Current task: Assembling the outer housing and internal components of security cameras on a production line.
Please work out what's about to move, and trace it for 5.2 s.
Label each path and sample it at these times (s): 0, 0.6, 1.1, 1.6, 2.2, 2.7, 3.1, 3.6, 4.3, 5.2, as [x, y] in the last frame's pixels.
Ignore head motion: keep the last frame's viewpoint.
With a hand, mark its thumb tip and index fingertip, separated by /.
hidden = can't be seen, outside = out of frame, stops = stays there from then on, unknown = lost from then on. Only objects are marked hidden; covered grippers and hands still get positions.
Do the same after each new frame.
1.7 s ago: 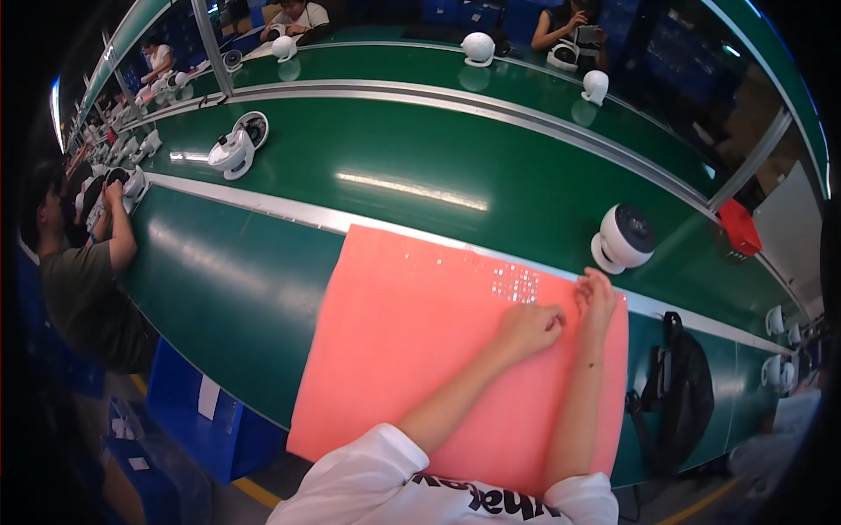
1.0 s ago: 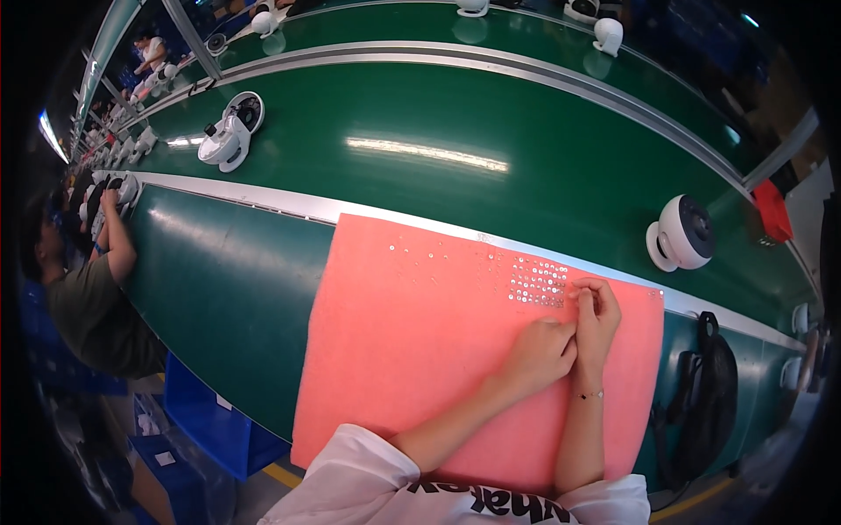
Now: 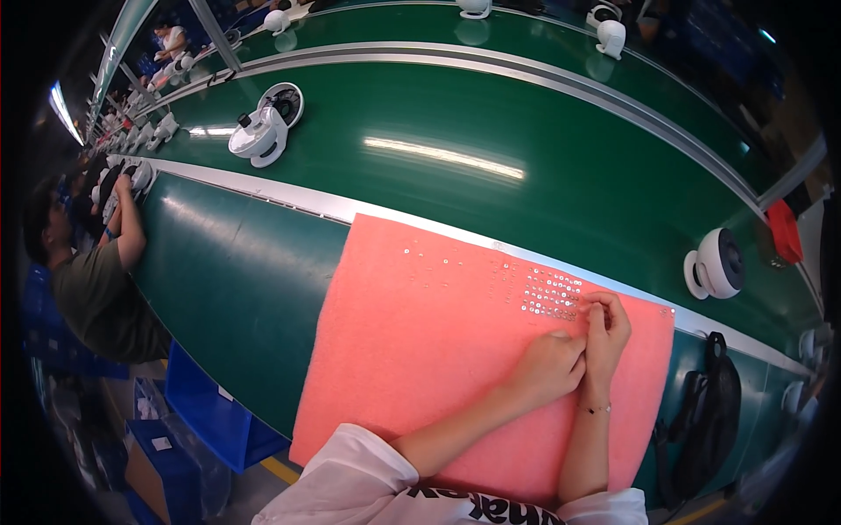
white dome security camera with black face: [265, 127] [265, 127] [265, 127] [265, 127] [265, 127] [265, 127] [265, 127] [289, 137] [246, 225] [216, 474]
left hand: [581, 359]/[582, 349] [579, 359]/[580, 350] [579, 360]/[580, 352] [579, 360]/[580, 351] [562, 364]/[564, 355] [529, 365]/[532, 355] [425, 246]/[435, 246] [268, 154]/[272, 153] [203, 132]/[241, 157] [247, 448]/[257, 422]

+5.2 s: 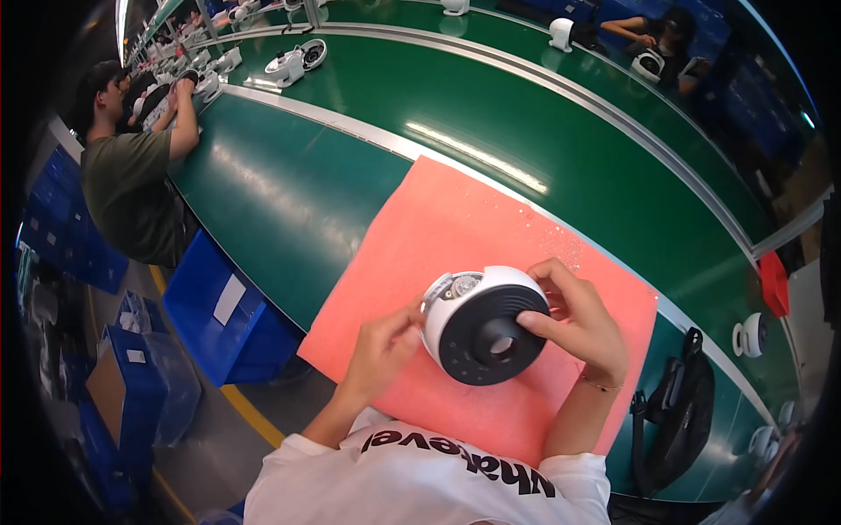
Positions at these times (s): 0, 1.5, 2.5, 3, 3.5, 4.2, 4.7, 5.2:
white dome security camera with black face: [484, 324] [482, 315] [507, 300] [574, 274] [602, 219] [603, 171] [615, 169] [615, 169]
left hand: [425, 335]/[428, 316] [450, 340]/[408, 346] [474, 333]/[452, 271] [485, 295]/[478, 220] [496, 181]/[517, 176] [577, 155]/[558, 173] [550, 258]/[554, 252] [567, 280]/[571, 264]
right hand: [517, 321]/[525, 287] [483, 342]/[472, 321] [486, 300]/[497, 260] [535, 267]/[549, 213] [541, 234]/[590, 202] [564, 244]/[576, 227] [567, 251]/[561, 243] [583, 262]/[572, 257]

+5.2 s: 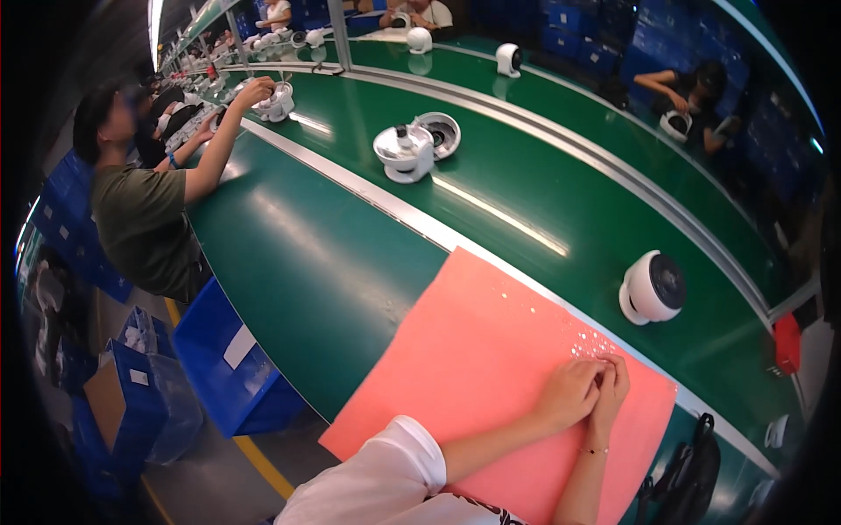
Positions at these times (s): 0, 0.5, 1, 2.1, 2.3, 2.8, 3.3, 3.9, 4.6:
white dome security camera with black face: [414, 147] [414, 147] [414, 147] [414, 147] [414, 147] [414, 147] [414, 147] [414, 147] [560, 241]
left hand: [593, 385]/[599, 368] [597, 387]/[606, 373] [592, 373]/[596, 368] [574, 390]/[577, 382] [574, 382]/[577, 377] [570, 381]/[574, 375] [571, 382]/[574, 375] [528, 236]/[501, 239] [517, 212]/[514, 221]
right hand: [611, 365]/[601, 360] [617, 367]/[607, 361] [610, 359]/[600, 354] [590, 367]/[581, 363] [591, 362]/[581, 358] [589, 360]/[579, 358] [589, 362]/[579, 359] [587, 359]/[583, 349] [581, 358]/[608, 329]

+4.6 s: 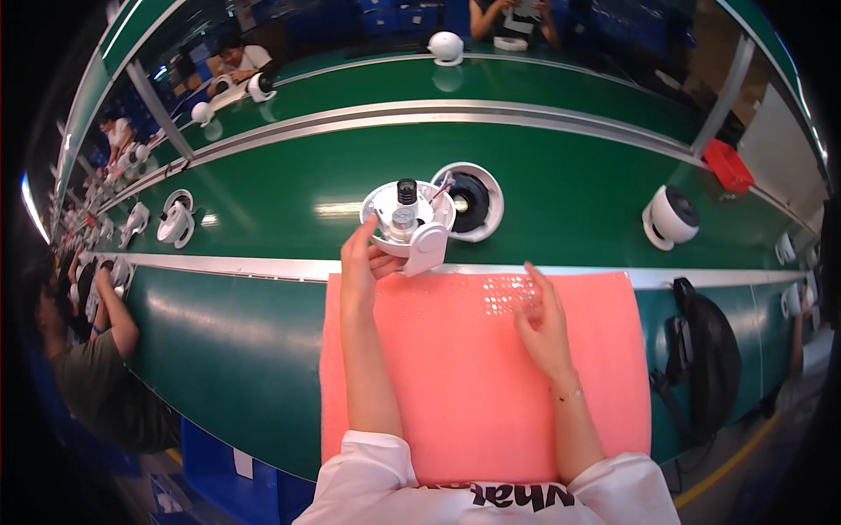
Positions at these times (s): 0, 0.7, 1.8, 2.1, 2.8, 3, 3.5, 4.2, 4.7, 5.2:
white dome security camera with black face: [426, 218] [481, 340] [398, 389] [382, 390] [317, 381] [295, 375] [309, 368] [212, 301] [279, 251] [341, 201]
left hand: [370, 216]/[381, 222] [443, 273]/[454, 287] [420, 407]/[391, 394] [401, 410]/[360, 402] [372, 400]/[330, 393] [358, 398]/[318, 394] [342, 387]/[319, 389] [236, 329]/[255, 279] [265, 236]/[307, 230] [334, 206]/[349, 218]
right hand: [516, 312]/[527, 271] [569, 392]/[584, 329] [446, 330]/[469, 332] [431, 329]/[458, 340] [389, 402]/[375, 364] [374, 402]/[343, 373] [364, 331]/[369, 314] [263, 339]/[297, 263] [291, 279]/[352, 233] [355, 271]/[350, 266]

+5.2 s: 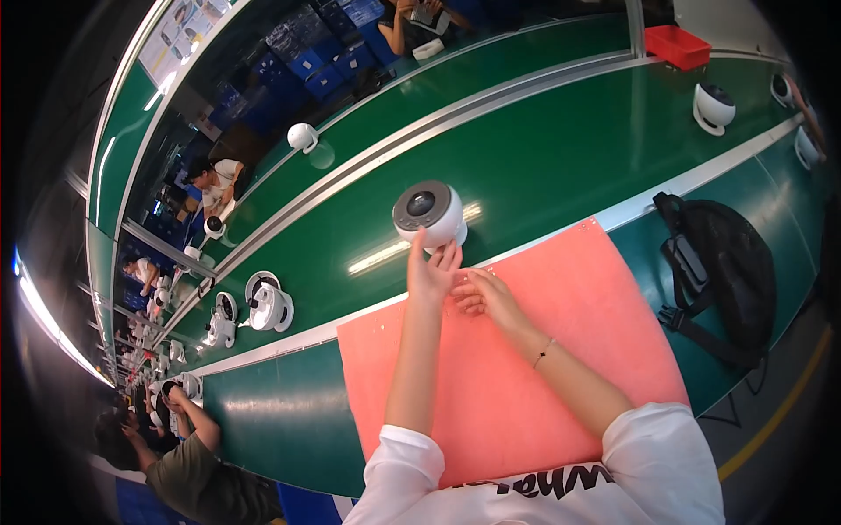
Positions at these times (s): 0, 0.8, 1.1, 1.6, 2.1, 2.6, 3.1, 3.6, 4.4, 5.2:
white dome security camera with black face: [430, 218] [592, 152] stops
white dome security camera with black face: [268, 303] [268, 303] [268, 303] [268, 303] [268, 303] [268, 303] [268, 303] [268, 303] [268, 303] [427, 251]
left hand: [419, 228]/[428, 236] [460, 325]/[459, 305] [457, 326]/[456, 307] [460, 327]/[459, 308] [464, 323]/[463, 306] [464, 323]/[461, 305] [529, 340]/[476, 288] [501, 319]/[471, 290] [387, 284]/[377, 296] [356, 269]/[385, 263]
right hand: [470, 273]/[458, 274] [465, 318]/[464, 319] [463, 321]/[466, 321] [466, 322]/[466, 321] [470, 321]/[469, 320] [470, 318]/[471, 318] [491, 317]/[484, 314] [488, 317]/[491, 317] [484, 318]/[477, 320] [521, 272]/[499, 226]

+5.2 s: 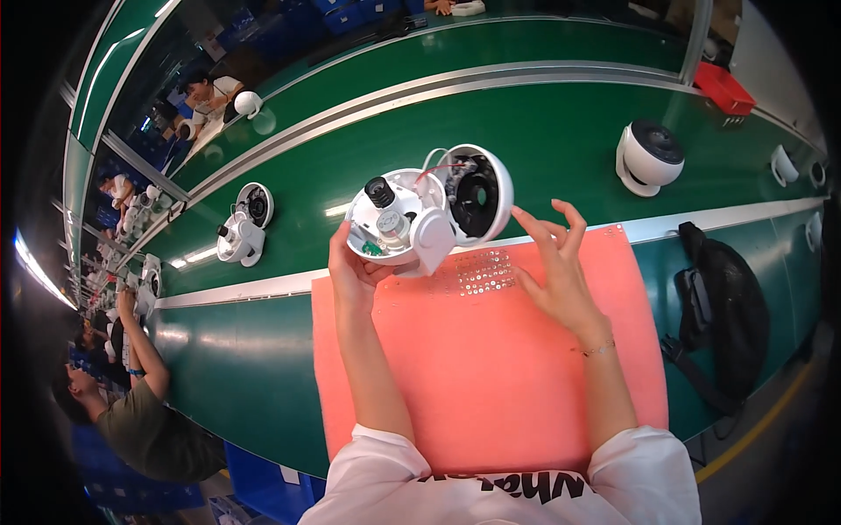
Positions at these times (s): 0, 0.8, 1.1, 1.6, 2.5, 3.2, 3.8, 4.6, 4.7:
white dome security camera with black face: [420, 214] [406, 383] [381, 419] [357, 411] [293, 413] [243, 407] [248, 403] [169, 328] [187, 319]
left hand: [338, 221]/[372, 219] [465, 310]/[482, 315] [408, 260]/[428, 251] [404, 433]/[390, 412] [354, 424]/[333, 433] [316, 422]/[300, 427] [308, 417]/[317, 412] [210, 308]/[249, 289] [221, 301]/[265, 281]
right hand: [527, 268]/[520, 212] [527, 371]/[506, 318] [498, 405]/[469, 356] [422, 376]/[433, 356] [364, 416]/[353, 381] [309, 420]/[290, 386] [292, 359]/[318, 356] [233, 353]/[256, 279] [245, 339]/[267, 272]

